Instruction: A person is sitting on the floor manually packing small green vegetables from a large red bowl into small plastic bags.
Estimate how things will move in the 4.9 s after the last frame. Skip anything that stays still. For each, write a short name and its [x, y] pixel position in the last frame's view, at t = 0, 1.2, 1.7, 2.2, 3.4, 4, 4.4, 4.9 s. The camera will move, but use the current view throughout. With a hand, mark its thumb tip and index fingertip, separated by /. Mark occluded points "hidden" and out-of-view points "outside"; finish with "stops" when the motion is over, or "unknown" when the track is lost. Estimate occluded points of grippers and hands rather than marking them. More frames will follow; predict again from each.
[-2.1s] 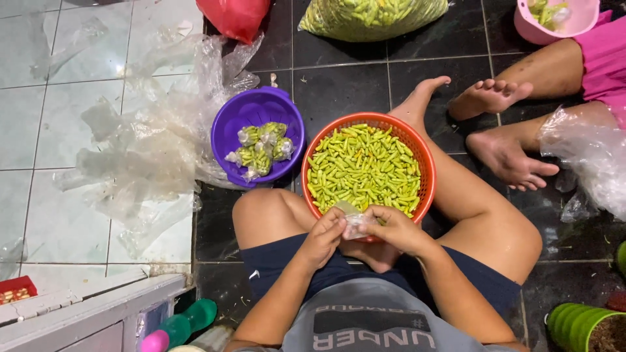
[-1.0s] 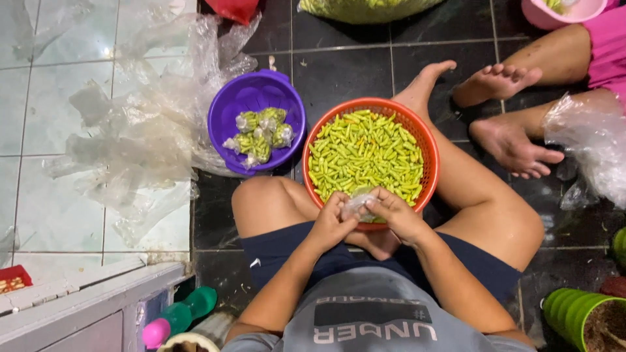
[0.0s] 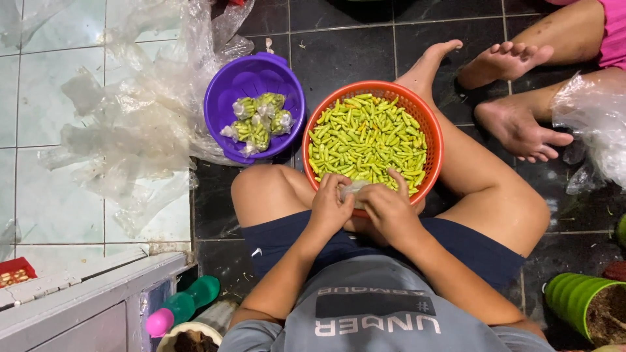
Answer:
small clear plastic bag: [353, 191] [343, 170] [344, 172] [347, 171] stops
left hand: [353, 198]/[349, 185] [355, 179]/[333, 146] [355, 185]/[337, 147] [361, 180]/[337, 147] [360, 180]/[339, 147] [361, 182]/[337, 152] stops
right hand: [362, 202]/[360, 198] [363, 150]/[363, 139] [344, 176]/[341, 164] [370, 159]/[369, 143] [353, 179]/[345, 168] [389, 200]/[388, 165] [389, 193]/[387, 170] [384, 182]/[381, 173]

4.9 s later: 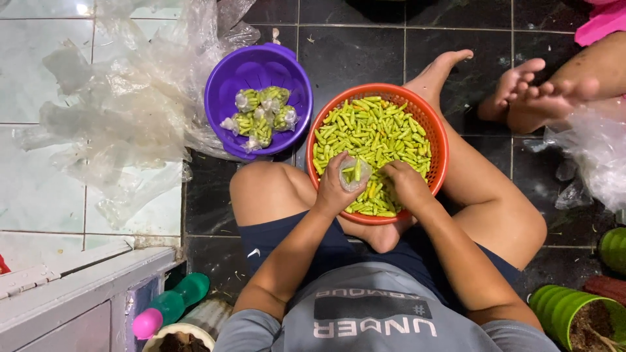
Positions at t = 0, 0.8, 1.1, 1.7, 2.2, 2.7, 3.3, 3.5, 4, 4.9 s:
right hand: [385, 183]/[382, 174] [357, 183]/[357, 173] [363, 184]/[356, 175] [356, 176]/[360, 151] [363, 189]/[360, 156] [370, 180]/[370, 169] [375, 176]/[374, 169] [385, 167]/[385, 159] [366, 167]/[363, 164] [379, 185]/[375, 161]

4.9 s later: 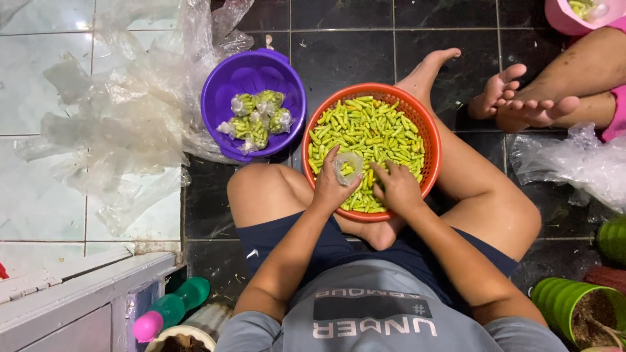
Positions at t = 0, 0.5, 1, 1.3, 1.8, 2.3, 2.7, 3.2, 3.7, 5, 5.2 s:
small clear plastic bag: [347, 168] [348, 167] [347, 170] [347, 168] [349, 168] [350, 167] [349, 169] [345, 170] [346, 173] [356, 159] [360, 154]
left hand: [362, 178]/[337, 144] [362, 178]/[337, 144] [362, 179]/[338, 143] [363, 177]/[338, 143] [359, 180]/[338, 143] [360, 177]/[337, 143] [360, 179]/[338, 144] [361, 180]/[338, 145] [360, 183]/[340, 145] [345, 159]/[339, 154] [349, 153]/[329, 130]
right hand: [376, 186]/[371, 162] [385, 175]/[382, 162] [358, 178]/[353, 157] [360, 176]/[353, 163] [365, 152]/[353, 147] [367, 184]/[369, 171] [381, 166]/[380, 158] [354, 172]/[346, 166] [349, 181]/[349, 169] [372, 156]/[372, 148] [377, 148]/[379, 137]

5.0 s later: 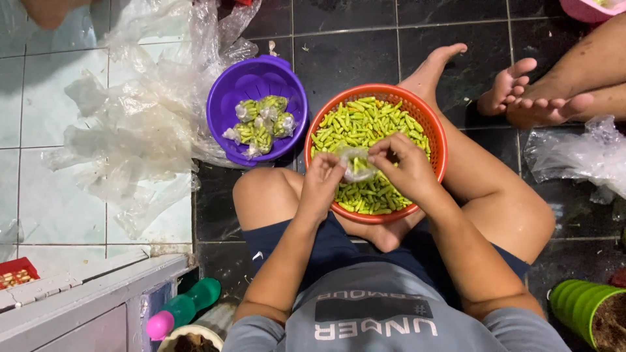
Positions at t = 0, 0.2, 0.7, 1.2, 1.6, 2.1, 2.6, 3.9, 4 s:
small clear plastic bag: [356, 164] [358, 159] [362, 151] [395, 152] [401, 147] [393, 181] [391, 209] [367, 201] [362, 202]
left hand: [346, 164]/[339, 160] [347, 158]/[328, 136] [362, 172]/[358, 158] [366, 184]/[374, 174] [375, 191]/[374, 177] [341, 164]/[339, 179] [363, 222]/[382, 184] [367, 207]/[356, 162] [369, 207]/[375, 180]
right hand: [371, 161]/[371, 153] [376, 153]/[377, 142] [387, 150]/[392, 135] [476, 119]/[482, 108] [375, 176]/[367, 166] [355, 189]/[343, 194] [366, 182]/[363, 184] [367, 204]/[375, 155] [366, 202]/[367, 164]

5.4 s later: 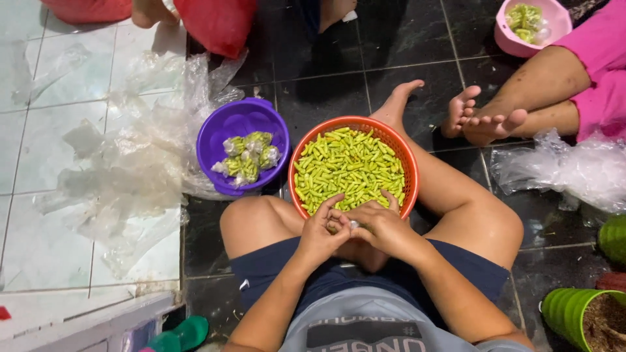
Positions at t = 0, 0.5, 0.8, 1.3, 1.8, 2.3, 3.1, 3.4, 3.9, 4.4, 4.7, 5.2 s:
small clear plastic bag: [354, 223] [337, 205] [263, 146] [244, 149] stops
red basket bowl of green chilies: [353, 174] [353, 174] [356, 176] [357, 173] [355, 179] [351, 178] [357, 169] [350, 168] [351, 165] [354, 165] [353, 160] [350, 161]
small bunch of discolored chilies: hidden hidden hidden hidden hidden hidden hidden [258, 228] [237, 229] [214, 243] [200, 252] [176, 267]
left hand: [348, 230]/[342, 197] [318, 201]/[310, 174] [255, 142]/[254, 126] [219, 175]/[209, 179] [232, 195]/[214, 200] [240, 218]/[234, 211] [253, 218]/[245, 202] [259, 223]/[238, 225] [220, 230]/[227, 223] [184, 247]/[182, 240] [179, 251]/[167, 250] [204, 214]/[201, 208]
right hand: [350, 237]/[347, 217] [371, 207]/[379, 181] [391, 187]/[400, 178] [383, 191]/[394, 180] [388, 186]/[400, 180] [386, 182]/[397, 177] [402, 179]/[415, 171] stops

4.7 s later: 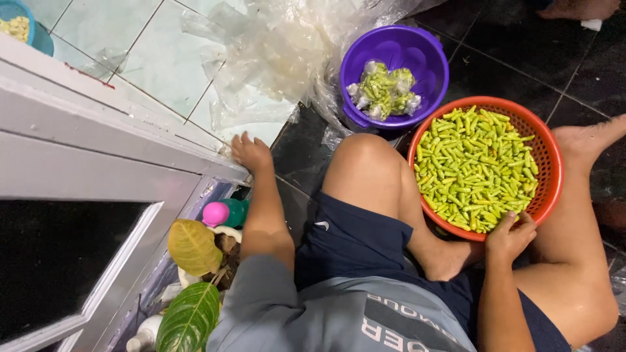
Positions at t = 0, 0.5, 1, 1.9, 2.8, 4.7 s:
red basket bowl of green chilies: [485, 168] [483, 171] [485, 174] [485, 174] [466, 178] [458, 179]
small bunch of discolored chilies: [265, 153] [239, 152] stops
left hand: [256, 140]/[247, 132] [294, 122]/[294, 115] [304, 105]/[306, 102] [282, 122]/[281, 121] [331, 127]/[324, 134] [288, 224]/[285, 213]
right hand: [512, 213]/[522, 213] [510, 215]/[521, 215] [509, 219]/[522, 219] [507, 219]/[522, 218] [494, 217]/[528, 221] outside

